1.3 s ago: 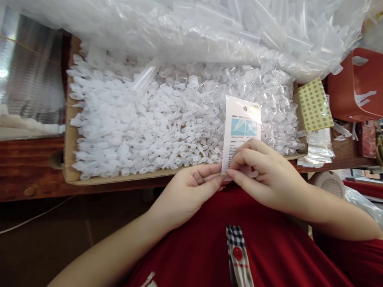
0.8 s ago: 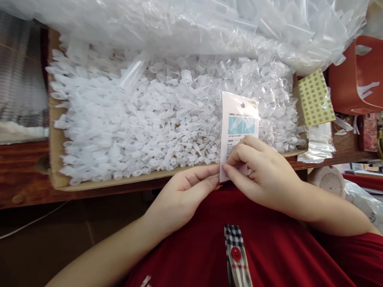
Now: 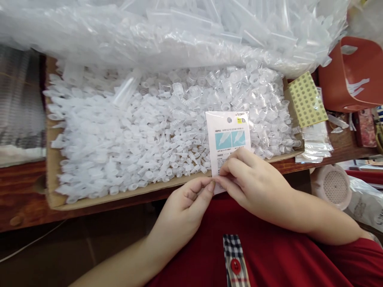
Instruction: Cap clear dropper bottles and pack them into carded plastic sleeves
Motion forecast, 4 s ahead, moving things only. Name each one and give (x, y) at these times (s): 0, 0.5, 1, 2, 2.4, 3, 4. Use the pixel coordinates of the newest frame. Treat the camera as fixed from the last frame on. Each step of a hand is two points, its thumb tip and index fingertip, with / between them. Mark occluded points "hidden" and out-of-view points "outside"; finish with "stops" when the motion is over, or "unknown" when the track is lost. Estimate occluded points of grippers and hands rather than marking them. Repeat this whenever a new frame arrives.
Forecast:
carded plastic sleeve: (229, 150) (224, 161) (224, 165) (217, 174) (217, 179) (212, 183) (232, 205)
left hand: (218, 182)/(227, 182) (222, 197)/(221, 188) (229, 201)/(227, 196) (226, 201)/(224, 208) (236, 209)/(234, 212) (230, 209)/(229, 204) (227, 244)/(252, 221)
right hand: (220, 178)/(225, 179) (249, 207)/(254, 191) (253, 205)/(255, 198) (254, 192)/(252, 195) (256, 197)/(254, 200) (252, 198)/(253, 198) (270, 246)/(271, 250)

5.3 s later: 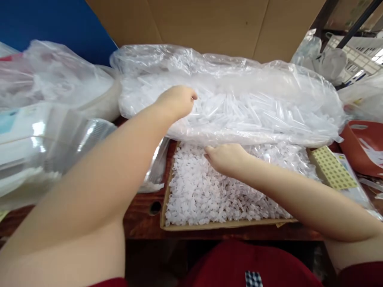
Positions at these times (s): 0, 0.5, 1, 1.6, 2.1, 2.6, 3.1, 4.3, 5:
clear dropper bottle: hidden hidden (269, 198) (262, 216) (259, 225) (216, 225) (208, 225) (234, 213) (193, 211)
clear dropper bottle: hidden hidden (242, 165) (256, 216) (252, 224) (207, 225) (200, 226) (224, 213) (186, 211)
white dropper tip: hidden hidden hidden hidden hidden hidden hidden (238, 200) (194, 191)
left hand: (193, 101)/(196, 100) (216, 114)/(213, 111) (250, 164)/(246, 166) (268, 210)/(267, 209) (263, 215)/(264, 213) (222, 218)/(224, 218) (214, 213)/(217, 214) (240, 214)/(239, 225) (198, 196)/(201, 196)
right hand: (211, 157)/(209, 157) (215, 155)/(213, 157) (273, 184)/(270, 182) (252, 191)/(247, 185) (248, 197)/(246, 197) (232, 182)/(229, 184) (227, 191)/(226, 188) (239, 195)/(243, 201) (218, 190)/(218, 189)

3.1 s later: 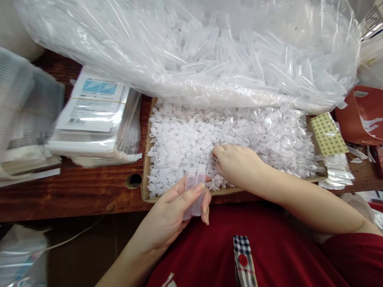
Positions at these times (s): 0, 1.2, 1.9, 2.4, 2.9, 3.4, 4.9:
clear dropper bottle: (199, 197) (228, 183) (180, 183) (210, 184) (220, 194) (226, 189) (250, 182)
clear dropper bottle: (189, 199) (217, 183) (169, 185) (199, 184) (210, 192) (215, 188) (237, 178)
white dropper tip: hidden (235, 170) (179, 160) (214, 172) (227, 187) (233, 184) (258, 177)
white dropper tip: hidden hidden hidden (220, 157) (219, 179) (224, 176) (247, 172)
left hand: (205, 184)/(209, 185) (236, 184)/(234, 194) (185, 166)/(189, 166) (217, 184)/(211, 203) (229, 191)/(221, 202) (234, 185)/(225, 199) (258, 185)/(256, 190)
right hand: (219, 160)/(217, 158) (238, 163)/(240, 170) (208, 159)/(208, 159) (218, 158)/(212, 155) (220, 172)/(226, 178) (227, 164)/(225, 169) (261, 173)/(259, 177)

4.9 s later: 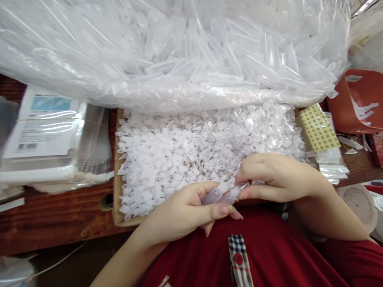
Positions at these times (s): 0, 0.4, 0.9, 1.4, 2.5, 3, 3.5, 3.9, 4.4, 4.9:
clear dropper bottle: (228, 199) (228, 196) (219, 209) (220, 206) (227, 200) (243, 199) hidden hidden hidden hidden
clear dropper bottle: (213, 196) (214, 193) (216, 191) (216, 187) (222, 187) (233, 194) (233, 197) (231, 199) (232, 201) (243, 203)
white dropper tip: (236, 191) (237, 188) (235, 189) hidden (240, 177) hidden hidden hidden hidden hidden
white dropper tip: (224, 187) (225, 183) (228, 179) (225, 172) (231, 175) (243, 184) hidden hidden hidden hidden
clear pointed cap: (243, 187) (243, 183) (241, 185) (236, 178) (243, 171) (254, 193) hidden hidden hidden hidden
clear pointed cap: hidden hidden hidden hidden hidden (251, 179) (250, 189) (249, 192) (257, 194) (265, 196)
left hand: (235, 204)/(235, 207) (238, 202)/(238, 211) (240, 198)/(242, 213) (238, 181)/(243, 197) (243, 188)/(241, 193) (251, 199)/(245, 210) (256, 204)/(244, 193) (254, 204)/(239, 179) (252, 204)/(232, 170) (259, 208)/(240, 175)
right hand: (236, 191)/(239, 191) (237, 196)/(237, 192) (236, 185)/(240, 189) (230, 167)/(240, 180) (256, 141)/(254, 133) (253, 184)/(246, 178) (248, 192)/(248, 189) (248, 199)/(241, 189) (247, 199)/(243, 195) (261, 206)/(249, 195)

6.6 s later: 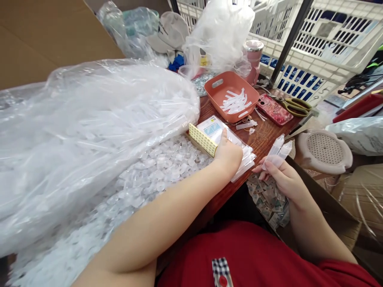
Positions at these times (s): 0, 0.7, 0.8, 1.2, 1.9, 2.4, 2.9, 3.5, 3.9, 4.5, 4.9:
clear dropper bottle: (276, 163) (262, 156) (243, 167) (160, 202) (134, 243) outside (122, 286) outside hidden hidden hidden
clear dropper bottle: (271, 157) (251, 155) (232, 163) (149, 200) (126, 247) outside outside outside hidden hidden hidden
clear pointed cap: (287, 148) (269, 138) (250, 149) (163, 187) (131, 221) (121, 263) hidden hidden hidden hidden hidden
clear pointed cap: (280, 141) (255, 134) (235, 142) (148, 177) (122, 221) (112, 272) hidden hidden hidden hidden hidden
carded plastic sleeve: (220, 136) (230, 168) (209, 181) (115, 227) (87, 237) (54, 243) (75, 255) (67, 259) (94, 249) (85, 278) (94, 278)
white adhesive backing strip: hidden (239, 222) (218, 243) outside (123, 278) (117, 275) outside outside outside outside outside
left hand: (234, 151)/(233, 153) (223, 216)/(220, 184) (193, 218)/(178, 177) (112, 242)/(120, 219) (91, 261)/(86, 237) (49, 278)/(56, 245) (68, 283)/(81, 250) (66, 281)/(87, 242) (88, 273)/(106, 237) outside/(72, 258) outside/(96, 251)
right hand: (263, 162)/(258, 166) (246, 165)/(240, 167) (228, 180)/(223, 182) (143, 223)/(146, 220) (109, 273)/(122, 268) outside outside outside/(83, 266) (121, 276)/(111, 249) (137, 253)/(147, 268) (141, 256)/(146, 276)

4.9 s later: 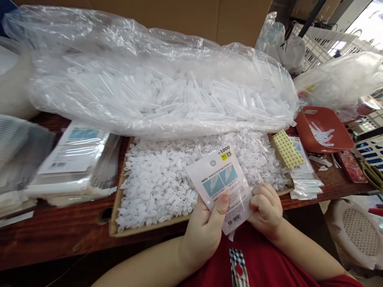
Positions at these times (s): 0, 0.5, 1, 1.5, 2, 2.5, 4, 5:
carded plastic sleeve: (221, 190) (222, 192) (222, 192) (221, 184) (222, 185) (232, 176) (224, 160) (198, 155)
white adhesive backing strip: (232, 234) (231, 238) (232, 237) (234, 233) (238, 237) (235, 228) hidden (294, 145)
left hand: (225, 193)/(226, 174) (225, 192)/(222, 173) (224, 192)/(222, 175) (225, 180)/(220, 164) (225, 179)/(220, 163) (230, 206)/(235, 193) (236, 201)/(239, 180) (208, 189)/(202, 196)
right hand: (247, 199)/(254, 215) (246, 205)/(251, 217) (251, 204)/(253, 219) (236, 222)/(236, 185) (235, 220)/(238, 186) (245, 210)/(247, 184) (231, 219)/(224, 220) (307, 148)/(313, 151)

